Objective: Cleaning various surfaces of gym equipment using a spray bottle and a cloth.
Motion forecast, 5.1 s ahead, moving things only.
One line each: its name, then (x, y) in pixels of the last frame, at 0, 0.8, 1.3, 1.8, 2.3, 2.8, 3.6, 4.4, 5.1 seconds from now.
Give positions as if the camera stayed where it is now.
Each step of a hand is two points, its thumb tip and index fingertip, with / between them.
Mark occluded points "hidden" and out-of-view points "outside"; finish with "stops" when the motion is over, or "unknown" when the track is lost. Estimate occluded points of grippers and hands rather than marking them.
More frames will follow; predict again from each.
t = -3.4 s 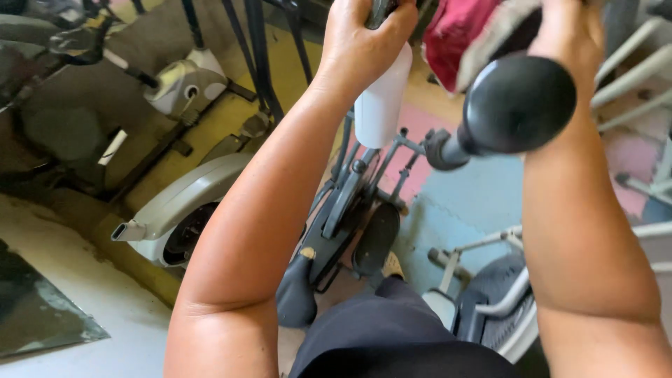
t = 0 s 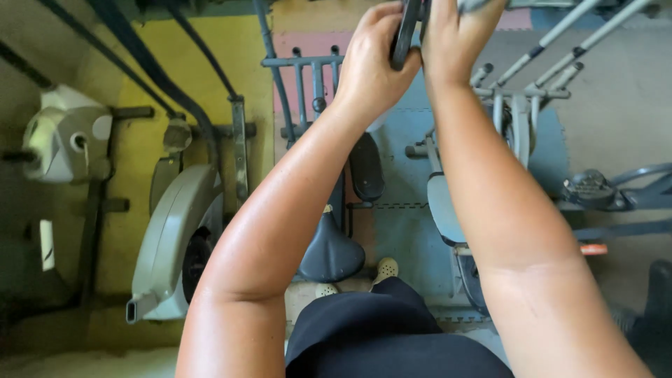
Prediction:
white spray bottle with black trigger: (404, 37) (351, 205) (301, 201) (300, 221) (287, 251) (301, 245) (290, 242) (294, 238) (287, 243)
red and black cloth with white edge: hidden (346, 167) (311, 172) (348, 215) (368, 263) (361, 269) (328, 253) (332, 246) (318, 246)
left hand: (410, 54)/(410, 22) (361, 198)/(359, 194) (306, 206)/(306, 198) (305, 229)/(309, 225) (293, 260)/(290, 253) (311, 253)/(308, 249) (295, 247)/(293, 244) (299, 242)/(300, 240) (293, 248)/(295, 245)
right hand: outside (355, 165)/(354, 178) (321, 167)/(319, 179) (356, 211)/(351, 212) (374, 258)/(371, 263) (366, 268)/(368, 273) (308, 257)/(322, 247) (314, 247)/(328, 237) (296, 252)/(308, 238)

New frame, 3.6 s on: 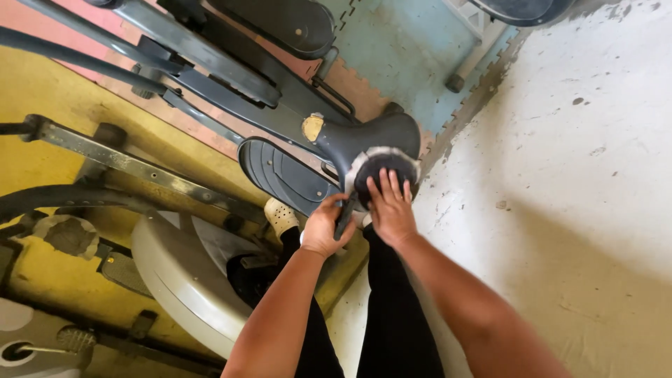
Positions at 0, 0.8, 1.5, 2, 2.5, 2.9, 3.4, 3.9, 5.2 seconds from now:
white spray bottle with black trigger: (340, 220) (334, 209) (335, 222) (315, 225) (319, 223) (309, 218) (314, 222) (349, 233) (341, 209)
red and black cloth with white edge: (382, 174) (375, 161) (363, 181) (346, 169) (337, 154) (349, 188) (347, 169) (399, 136) (401, 125)
left hand: (352, 219)/(345, 219) (346, 206)/(341, 202) (348, 219)/(344, 213) (327, 220)/(323, 213) (330, 222)/(326, 218) (322, 215)/(319, 211) (327, 222)/(324, 215) (361, 230)/(355, 231) (352, 183)/(352, 177)
right hand: (367, 203)/(368, 177) (359, 185)/(359, 159) (350, 213)/(344, 187) (342, 201)/(330, 183) (326, 187)/(323, 177) (342, 213)/(342, 209) (339, 201)/(330, 180) (384, 158)/(396, 134) (376, 145)/(386, 119)

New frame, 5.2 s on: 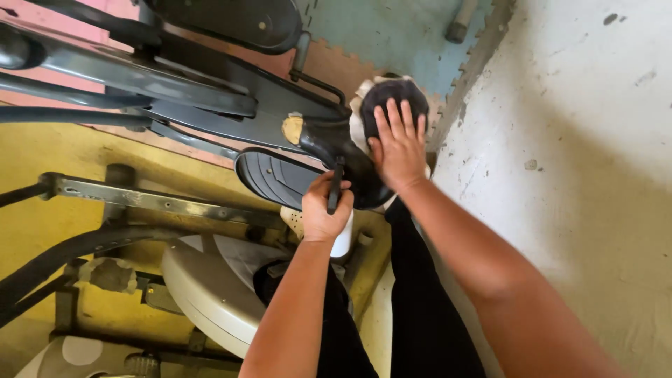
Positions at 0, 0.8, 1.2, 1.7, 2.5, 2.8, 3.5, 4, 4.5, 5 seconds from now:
white spray bottle with black trigger: (339, 223) (352, 219) (351, 235) (344, 228) (338, 234) (323, 243) (295, 240) (314, 244) (335, 247) (340, 240)
red and black cloth with white edge: (390, 110) (396, 106) (392, 146) (378, 90) (331, 122) (316, 133) (282, 124) (343, 167) (371, 184) (384, 109)
left hand: (346, 192)/(345, 183) (361, 191)/(360, 185) (359, 208)/(357, 201) (351, 203)/(351, 196) (343, 206)/(342, 202) (323, 216)/(324, 209) (297, 219)/(297, 212) (316, 218)/(316, 213) (339, 221)/(338, 217) (347, 214)/(347, 210)
right hand: (367, 140)/(371, 109) (387, 128)/(400, 103) (375, 175)/(389, 146) (368, 94)/(373, 103) (332, 134)/(336, 119) (339, 144)/(331, 140) (259, 102)/(281, 97) (333, 188)/(338, 138) (354, 203)/(369, 170) (375, 95)/(395, 80)

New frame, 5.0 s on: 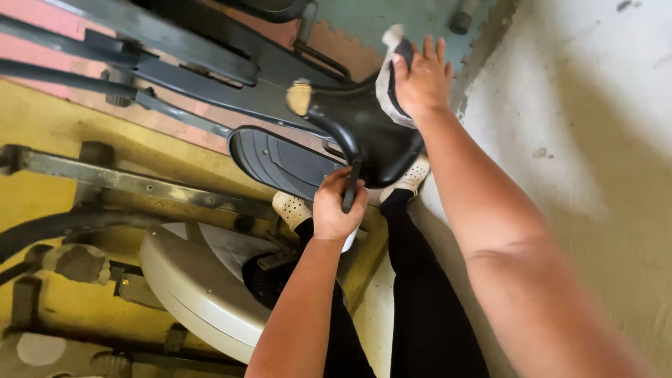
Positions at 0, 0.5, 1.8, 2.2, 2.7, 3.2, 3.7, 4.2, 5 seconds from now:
white spray bottle with black trigger: (350, 216) (244, 224) (173, 169) (172, 160) (190, 153) (161, 150) (218, 159) (232, 154) (237, 102)
red and black cloth with white edge: (399, 79) (259, 131) (188, 96) (158, 83) (218, 99) (147, 78) (263, 88) (292, 105) (237, 31)
left hand: (359, 188)/(358, 183) (241, 196)/(240, 191) (179, 149)/(177, 146) (171, 144)/(169, 142) (180, 122)/(181, 121) (168, 139)/(163, 131) (234, 139)/(229, 138) (255, 141)/(250, 142) (243, 91)/(239, 97)
right hand: (392, 61)/(413, 48) (258, 141)/(255, 118) (207, 118)/(184, 91) (178, 102)/(156, 75) (233, 122)/(215, 102) (165, 105)/(138, 86) (259, 110)/(257, 81) (284, 130)/(297, 101) (258, 53)/(246, 51)

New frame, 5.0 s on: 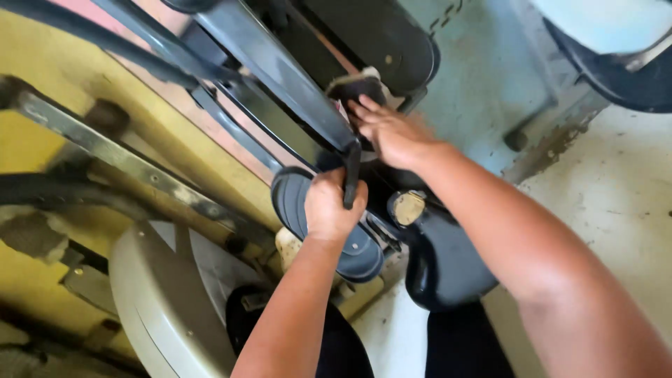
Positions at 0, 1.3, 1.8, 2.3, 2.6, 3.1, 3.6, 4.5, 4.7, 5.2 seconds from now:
white spray bottle with black trigger: (344, 189) (317, 214) (320, 216) (314, 212) (316, 212) (313, 211) (385, 232) (419, 97) (391, 56) (429, 98)
red and black cloth with white edge: (356, 100) (283, 29) (289, 26) (280, 22) (284, 20) (281, 5) (379, 134) outside outside (358, 30)
left hand: (357, 182)/(347, 184) (351, 172)/(343, 167) (354, 169)/(344, 161) (353, 164)/(345, 161) (352, 164)/(344, 159) (350, 171)/(343, 165) (379, 206)/(343, 214) (416, 85)/(404, 79) (396, 48)/(384, 44) (428, 79)/(421, 77)
right hand: (368, 131)/(354, 120) (307, 61)/(280, 36) (301, 56)/(279, 31) (305, 56)/(276, 39) (300, 67)/(275, 47) (303, 55)/(274, 37) (403, 136)/(378, 141) outside outside (387, 38)/(362, 36)

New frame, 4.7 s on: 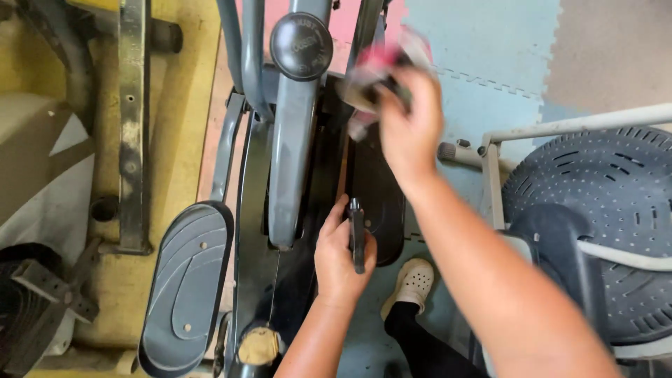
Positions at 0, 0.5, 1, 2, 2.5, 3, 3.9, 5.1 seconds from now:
white spray bottle with black trigger: (356, 237) (351, 290) (373, 269) (370, 297) (378, 290) (376, 281) (351, 344) hidden
red and black cloth with white edge: (384, 76) (360, 198) (372, 209) (387, 217) (372, 152) (380, 217) (372, 266) hidden
left hand: (364, 237)/(360, 226) (364, 277)/(361, 270) (381, 269)/(374, 269) (377, 302)/(372, 294) (401, 298)/(394, 273) (402, 287)/(391, 261) (365, 343)/(358, 324) unknown
right hand: (371, 95)/(385, 74) (369, 223)/(357, 204) (360, 222)/(361, 194) (387, 251)/(382, 236) (365, 168)/(368, 159) (382, 229)/(387, 203) (383, 272)/(376, 259) unknown

